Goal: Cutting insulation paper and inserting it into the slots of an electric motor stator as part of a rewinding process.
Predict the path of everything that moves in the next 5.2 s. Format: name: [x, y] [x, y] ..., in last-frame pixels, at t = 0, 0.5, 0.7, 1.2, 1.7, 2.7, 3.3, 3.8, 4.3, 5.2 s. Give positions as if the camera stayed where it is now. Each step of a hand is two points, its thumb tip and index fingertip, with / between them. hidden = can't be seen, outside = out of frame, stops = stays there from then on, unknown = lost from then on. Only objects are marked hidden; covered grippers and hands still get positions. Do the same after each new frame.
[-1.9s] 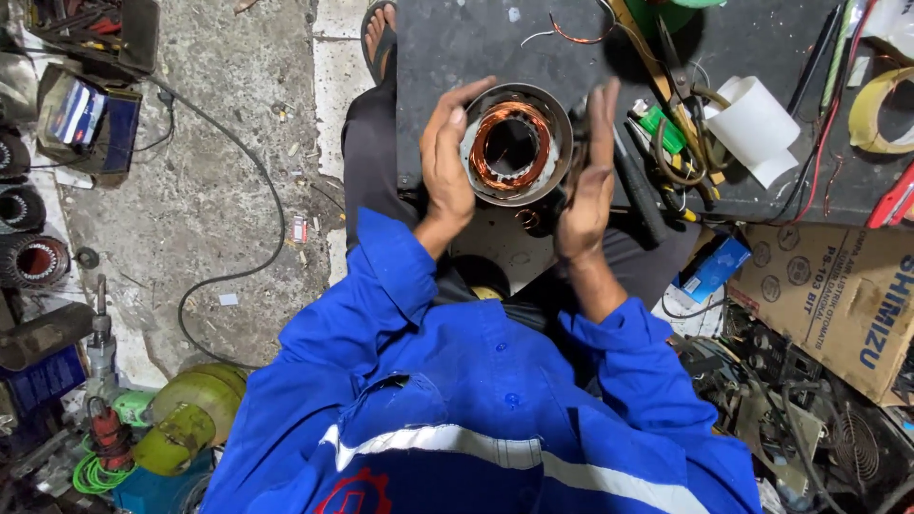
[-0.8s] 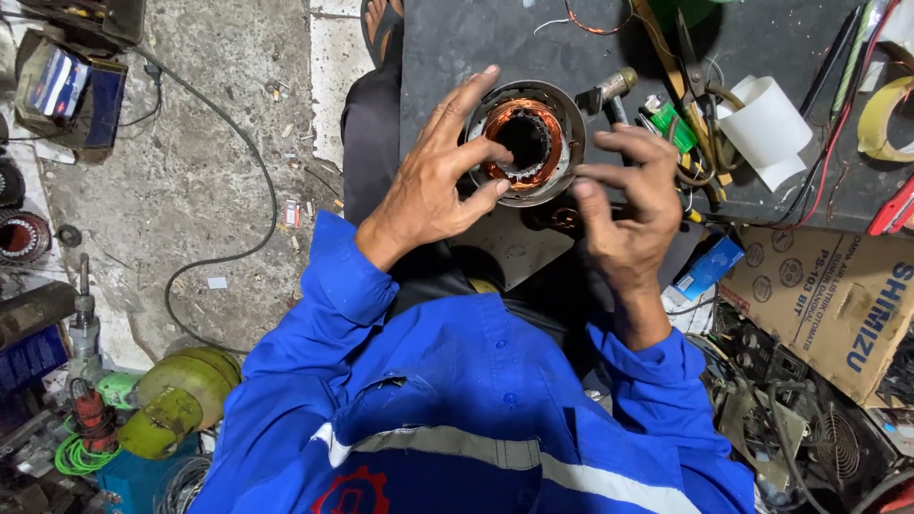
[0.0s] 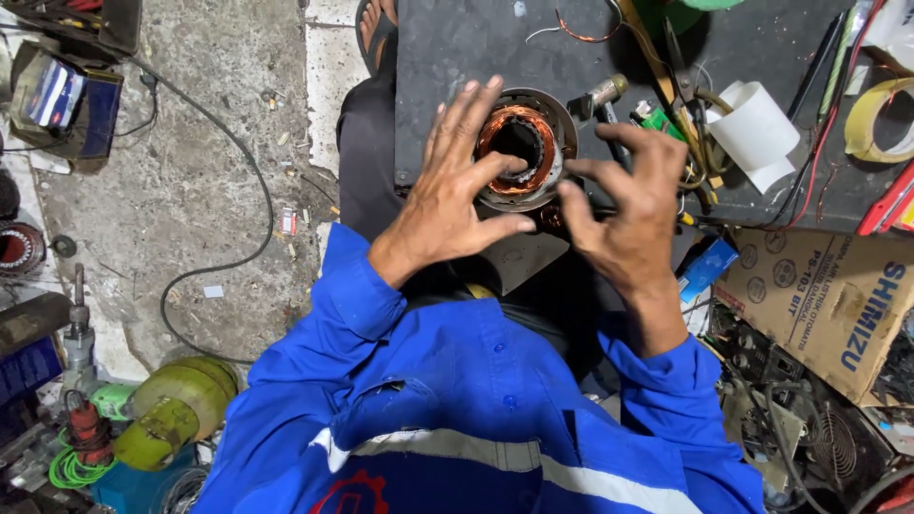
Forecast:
left hand: [538, 223]/[523, 171] [545, 220]/[537, 174] [543, 220]/[535, 176] [544, 219]/[526, 189] [541, 220]/[528, 189] [543, 217]/[523, 188] [537, 207]/[520, 187] [530, 199]/[532, 183] [533, 181]/[530, 184] [550, 187]/[543, 158]
right hand: [557, 179]/[571, 166] [550, 172]/[563, 155] [551, 166]/[568, 163] [576, 154]/[575, 157] [580, 137]/[584, 143] [569, 180]/[576, 174] [528, 176]/[532, 168] [581, 166]/[577, 171] [615, 155]/[611, 157] [630, 190]/[648, 170]

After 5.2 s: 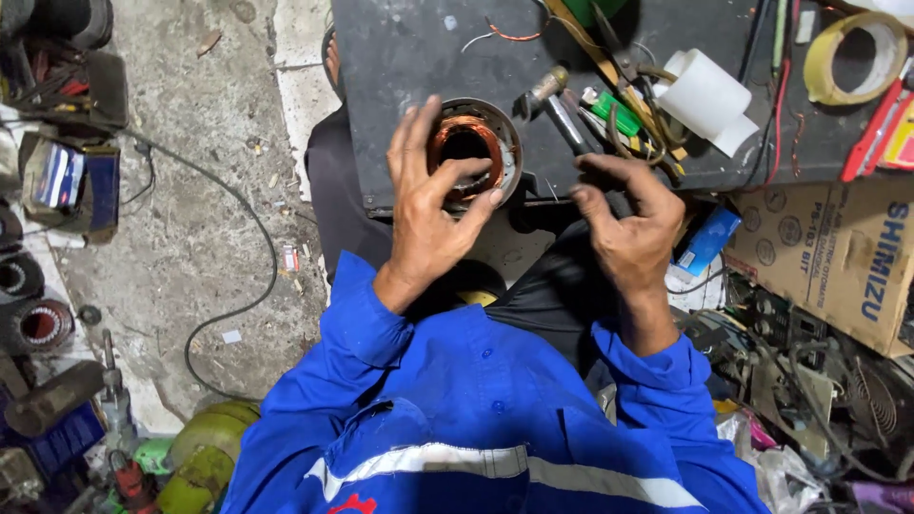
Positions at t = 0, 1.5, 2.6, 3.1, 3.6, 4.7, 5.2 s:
white insulation paper sheet: [706, 100] [581, 262] [532, 201] [551, 208] [547, 194] [576, 188] [581, 204]
large metal scissors: [634, 89] [634, 89] [634, 89] [633, 83] [714, 144] [657, 297] [645, 279]
motor stator with copper windings: [466, 154] [510, 240] stops
left hand: [499, 189]/[487, 162] [572, 271]/[570, 243] [519, 255]/[519, 226] [525, 252]/[540, 170] [540, 223]/[560, 140] [574, 193]/[640, 119] [574, 214]/[639, 138]
right hand: [574, 180]/[590, 156] [612, 302]/[604, 300] [674, 207]/[672, 193] [658, 128]/[670, 90] [705, 188]/[736, 142] [654, 319]/[647, 322] [632, 311]/[640, 316]

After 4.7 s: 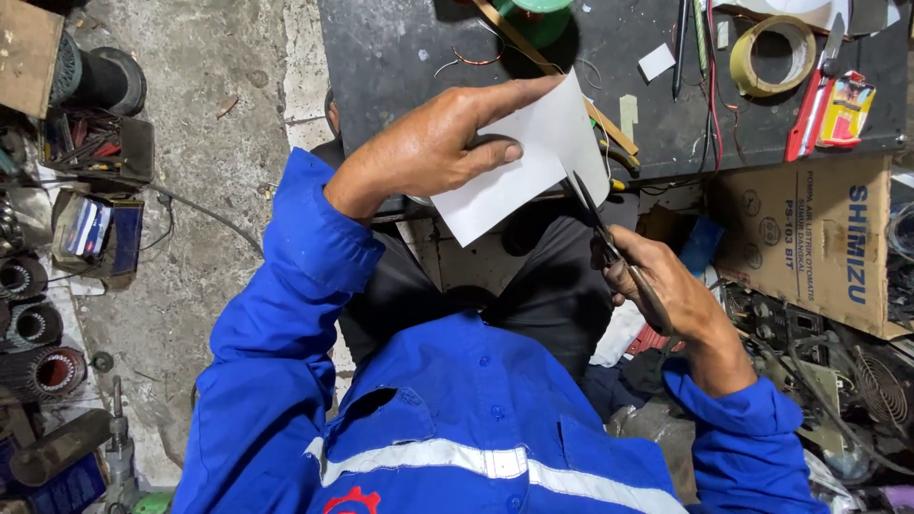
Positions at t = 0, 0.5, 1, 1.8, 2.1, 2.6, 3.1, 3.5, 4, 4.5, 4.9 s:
white insulation paper sheet: [528, 160] [536, 175] [538, 174] [563, 109] [547, 141] [534, 90] stops
large metal scissors: [611, 248] [598, 232] [599, 232] [616, 199] [629, 184] [624, 185] [560, 215] [558, 210] stops
left hand: [517, 150]/[557, 77] [522, 169]/[562, 96] [522, 169]/[562, 96] [540, 133]/[526, 75] [548, 168]/[543, 125] [537, 126]/[522, 64] [533, 117]/[522, 59] [535, 117]/[523, 54] [533, 120]/[520, 61] stops
right hand: [607, 263]/[609, 278] [587, 258]/[601, 271] [583, 258]/[608, 270] [557, 209]/[571, 203] [574, 186]/[596, 184] [593, 204]/[585, 196] [538, 237]/[543, 241] [535, 228]/[544, 247] stops

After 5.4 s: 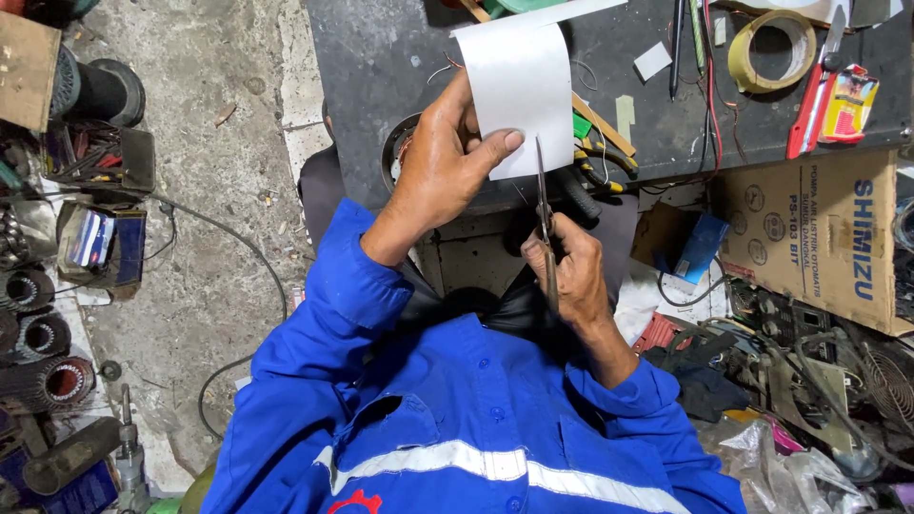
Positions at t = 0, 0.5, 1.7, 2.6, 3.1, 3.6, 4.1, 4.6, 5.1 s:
white insulation paper sheet: [518, 93] [525, 97] [533, 82] [536, 95] [543, 98] [538, 88] stops
large metal scissors: [544, 217] [546, 217] [547, 216] [553, 207] [557, 196] [551, 198] [551, 189] [550, 182] [550, 177]
left hand: [523, 129]/[508, 65] [527, 140]/[512, 72] [511, 108]/[482, 39] [524, 126]/[506, 63] [532, 141]/[515, 81] [520, 117]/[504, 67] [520, 118]/[501, 72] stops
right hand: [526, 237]/[532, 251] [523, 234]/[540, 250] [522, 233]/[547, 250] [527, 222]/[536, 225] [533, 218]/[531, 199] [526, 220]/[526, 209] [528, 214]/[524, 201] [529, 206]/[522, 193] [528, 198]/[521, 182]

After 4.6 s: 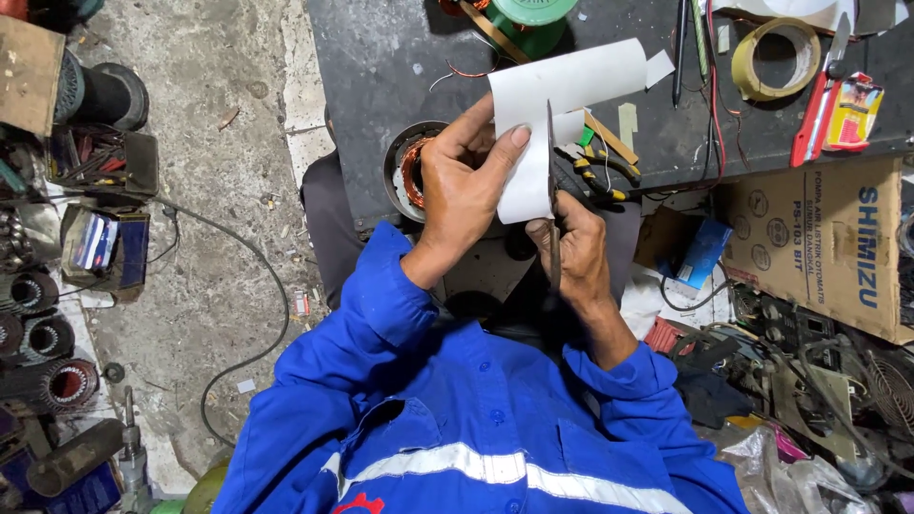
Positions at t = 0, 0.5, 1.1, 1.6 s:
white insulation paper sheet: [537, 103] [536, 105] [539, 107] [522, 146]
large metal scissors: [553, 194] [553, 189] [554, 188] [559, 236]
left hand: [523, 135]/[504, 90] [522, 132]/[503, 88] [537, 138]/[526, 114] [528, 133]/[534, 115]
right hand: [531, 219]/[525, 204] [530, 210]/[523, 193] [523, 204]/[530, 211] [541, 233]/[521, 227]

